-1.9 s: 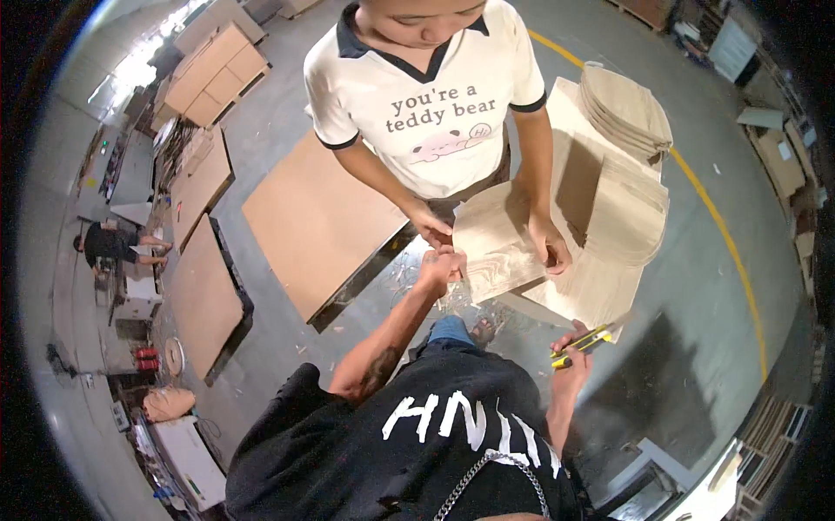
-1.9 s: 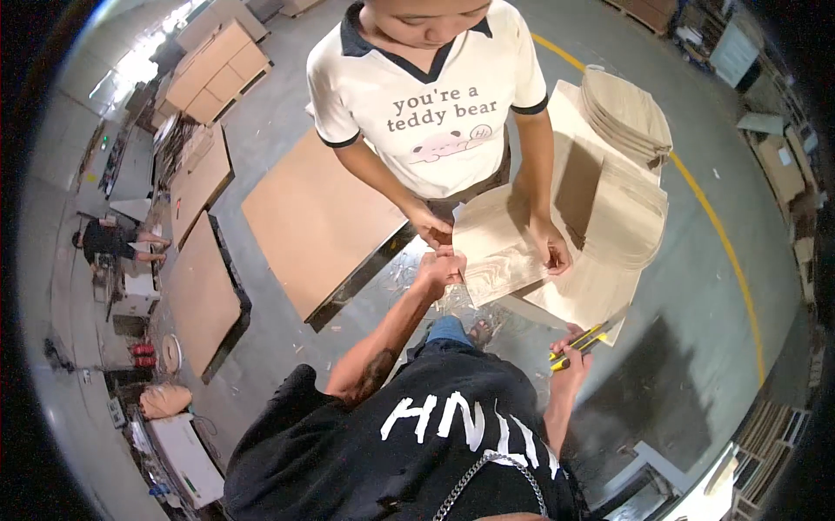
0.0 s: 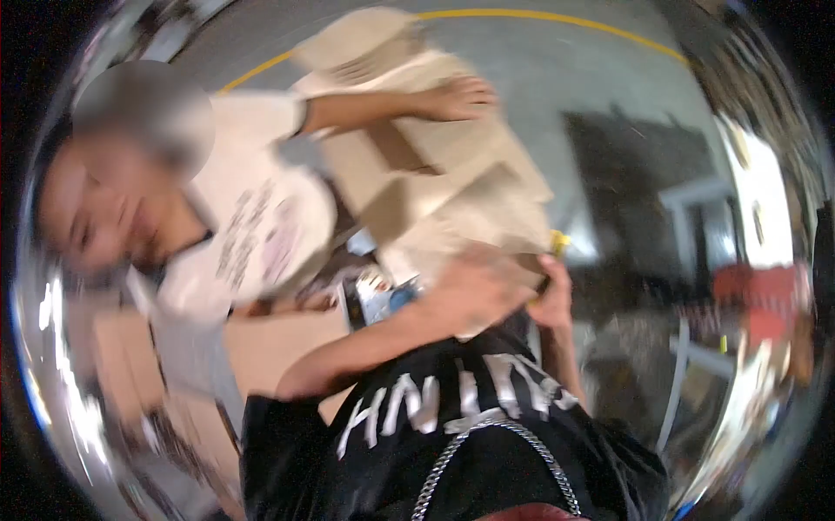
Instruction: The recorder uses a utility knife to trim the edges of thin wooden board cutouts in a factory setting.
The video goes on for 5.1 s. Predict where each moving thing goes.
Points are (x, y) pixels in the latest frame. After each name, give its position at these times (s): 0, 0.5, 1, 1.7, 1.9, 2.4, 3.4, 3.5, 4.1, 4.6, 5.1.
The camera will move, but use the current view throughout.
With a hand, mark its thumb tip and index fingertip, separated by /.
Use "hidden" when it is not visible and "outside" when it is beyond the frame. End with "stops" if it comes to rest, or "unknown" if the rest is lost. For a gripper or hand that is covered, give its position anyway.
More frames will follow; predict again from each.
yellow and black utility knife: (553, 255) (501, 266) (449, 300) (488, 309) (485, 310) (497, 308) (493, 312) (493, 310) (491, 313) (497, 308) (486, 302)
quarter-round wooden board: (470, 247) (433, 246) (429, 249) (439, 247) (443, 246) (438, 246) (440, 246) (439, 244) (430, 239) (439, 245) (435, 245)
left hand: (508, 294)/(512, 275) (448, 228)/(458, 203) (446, 239)/(459, 211) (462, 243)/(469, 215) (463, 243)/(470, 216) (463, 243)/(470, 216) (462, 246)/(468, 219) (461, 246)/(469, 219) (468, 217)/(479, 201) (460, 242)/(469, 215) (457, 244)/(467, 217)
right hand: (523, 278)/(521, 254) (488, 253)/(484, 260) (438, 286)/(435, 289) (477, 297)/(482, 294) (479, 296)/(486, 294) (490, 296)/(498, 295) (490, 298)/(492, 296) (489, 297)/(492, 296) (494, 298)/(498, 298) (492, 297)/(497, 294) (473, 293)/(481, 292)

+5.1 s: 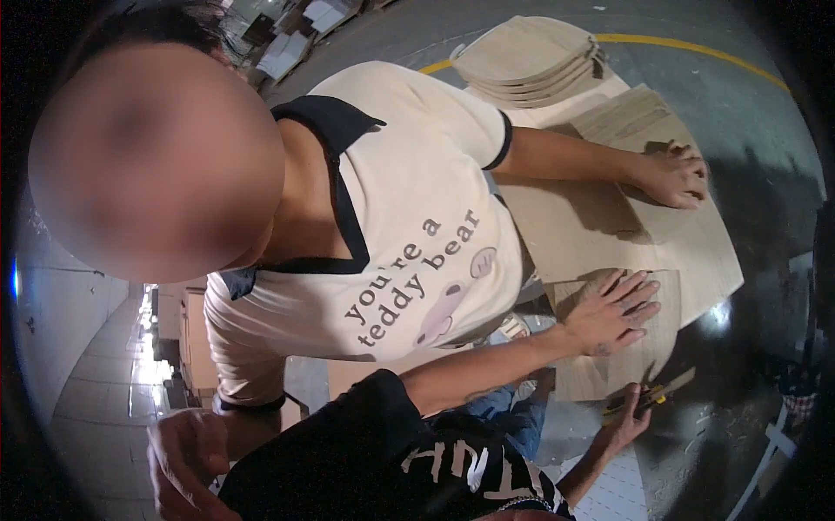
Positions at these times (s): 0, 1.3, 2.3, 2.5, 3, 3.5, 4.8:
yellow and black utility knife: (645, 399) (623, 416) (557, 431) (546, 444) (550, 431) (559, 428) (519, 409)
quarter-round wooden board: (616, 332) (617, 344) (622, 321) (633, 326) (631, 303) (636, 362) (619, 344)
left hand: (641, 337)/(656, 303) (622, 340)/(640, 309) (620, 305)/(642, 275) (634, 318)/(659, 291) (633, 309)/(662, 283) (651, 365)/(683, 343) (709, 248)/(720, 230)
right hand: (635, 389)/(641, 385) (617, 402)/(617, 399) (561, 422)/(561, 422) (553, 434)/(550, 433) (553, 423)/(555, 418) (573, 404)/(583, 403) (509, 399)/(534, 423)

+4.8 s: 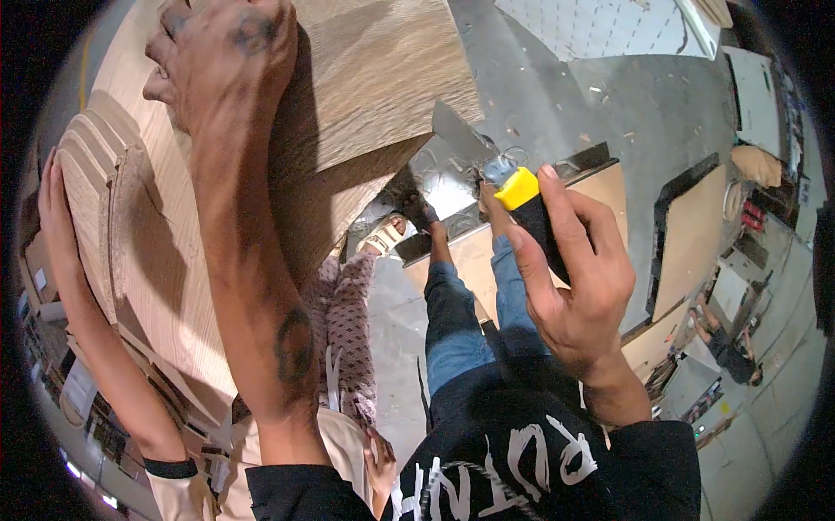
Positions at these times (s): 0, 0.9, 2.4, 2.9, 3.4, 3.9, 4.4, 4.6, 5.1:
yellow and black utility knife: (530, 211) (531, 193) (489, 20) outside outside outside outside outside hidden
quarter-round wooden board: (333, 78) (317, 77) (306, 60) (287, 38) (280, 31) (266, 34) (283, 12) (293, 13) (286, 19)
left hand: (76, 107)/(73, 102) (90, 87)/(81, 82) outside (261, 7)/outside (283, 18)/outside (310, 22)/outside outside outside outside
right hand: (517, 236)/(548, 168) (521, 223)/(547, 152) (498, 51)/outside outside outside outside outside outside unknown

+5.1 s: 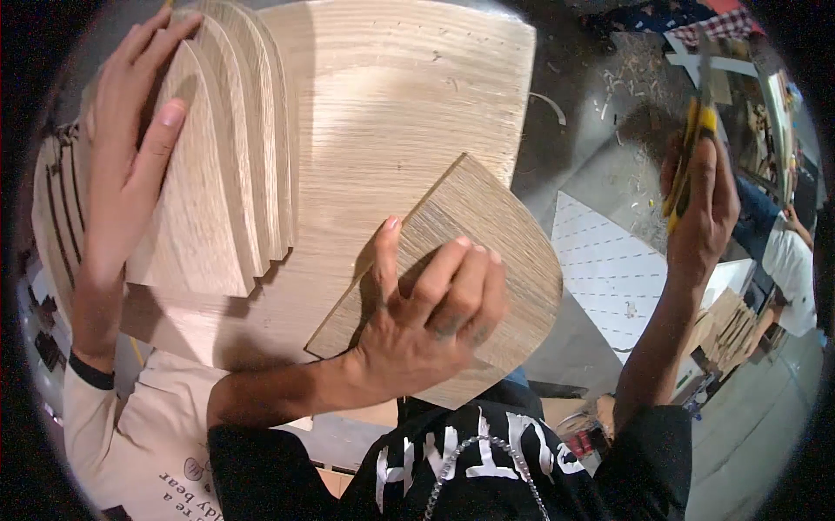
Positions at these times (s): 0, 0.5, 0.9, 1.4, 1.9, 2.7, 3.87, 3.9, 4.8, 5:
yellow and black utility knife: (691, 146) (493, 312) (575, 339) (695, 357) (683, 344) (480, 347) (537, 130) (538, 131) (542, 148) (572, 201)
quarter-round wooden board: (446, 284) (418, 279) (470, 356) (593, 401) (581, 339) (413, 263) (424, 284) stops
left hand: (495, 306)/(490, 261) (451, 228)/(431, 152) (473, 267)/(453, 203) (673, 371)/(627, 347) (342, 281)/(379, 242) (489, 210)/(475, 142) (465, 236)/(455, 168) stops
right hand: (691, 150)/(680, 124) (471, 319)/(466, 300) (554, 358)/(563, 328) (668, 370)/(671, 357) (662, 353)/(650, 334) (474, 349)/(461, 327) (514, 133)/(498, 102) (515, 133)/(499, 102) (515, 152)/(505, 126) (536, 205)/(524, 196)

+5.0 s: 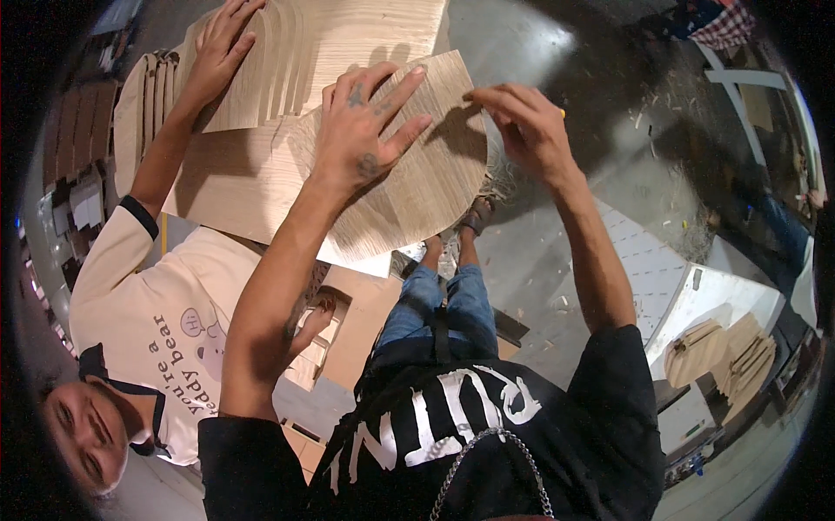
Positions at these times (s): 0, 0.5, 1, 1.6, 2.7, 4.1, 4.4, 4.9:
yellow and black utility knife: (519, 108) (524, 174) (531, 107) (489, 253) (506, 293) (465, 41) (475, 49) (518, 59)
quarter-round wooden board: (395, 156) (405, 148) (424, 161) (422, 150) (429, 140) (398, 171) (403, 171) (404, 173)
left hand: (426, 122)/(423, 75) (432, 119)/(407, 71) (431, 118)/(393, 69) (430, 106)/(402, 59) (427, 126)/(395, 80) (405, 132)/(385, 85) (413, 136)/(393, 86) (408, 134)/(392, 87)
right hand: (493, 115)/(471, 95) (503, 172)/(494, 146) (492, 105)/(472, 90) (459, 246)/(451, 223) (520, 267)/(507, 261) (457, 46)/(432, 37) (468, 51)/(439, 44) (488, 68)/(447, 62)

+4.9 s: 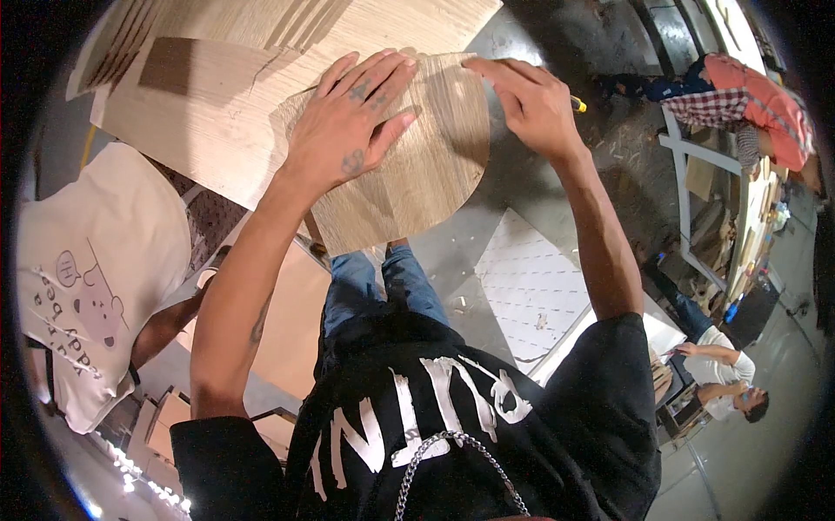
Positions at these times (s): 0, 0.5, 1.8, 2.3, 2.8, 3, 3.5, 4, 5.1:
yellow and black utility knife: (535, 89) (481, 245) (382, 259) (410, 371) (393, 363) (410, 340) (488, 137) (491, 128) (430, 249)
quarter-round wooden board: (389, 151) (386, 149) (377, 146) (361, 277) (339, 126) (355, 125) (363, 145) (369, 154) (367, 157)
left hand: (407, 115)/(411, 65) (405, 114)/(408, 64) (378, 120)/(382, 77) (246, 276)/(321, 187) (344, 40)/(324, 42) (354, 53)/(327, 39) (404, 135)/(420, 77) (409, 145)/(425, 85) (413, 139)/(420, 78)
right hand: (503, 84)/(472, 64) (454, 235)/(435, 214) (391, 208)/(391, 207) (464, 301)/(446, 294) (453, 315)/(411, 293) (461, 293)/(444, 271) (478, 143)/(490, 107) (480, 117)/(487, 99) (402, 240)/(405, 223)

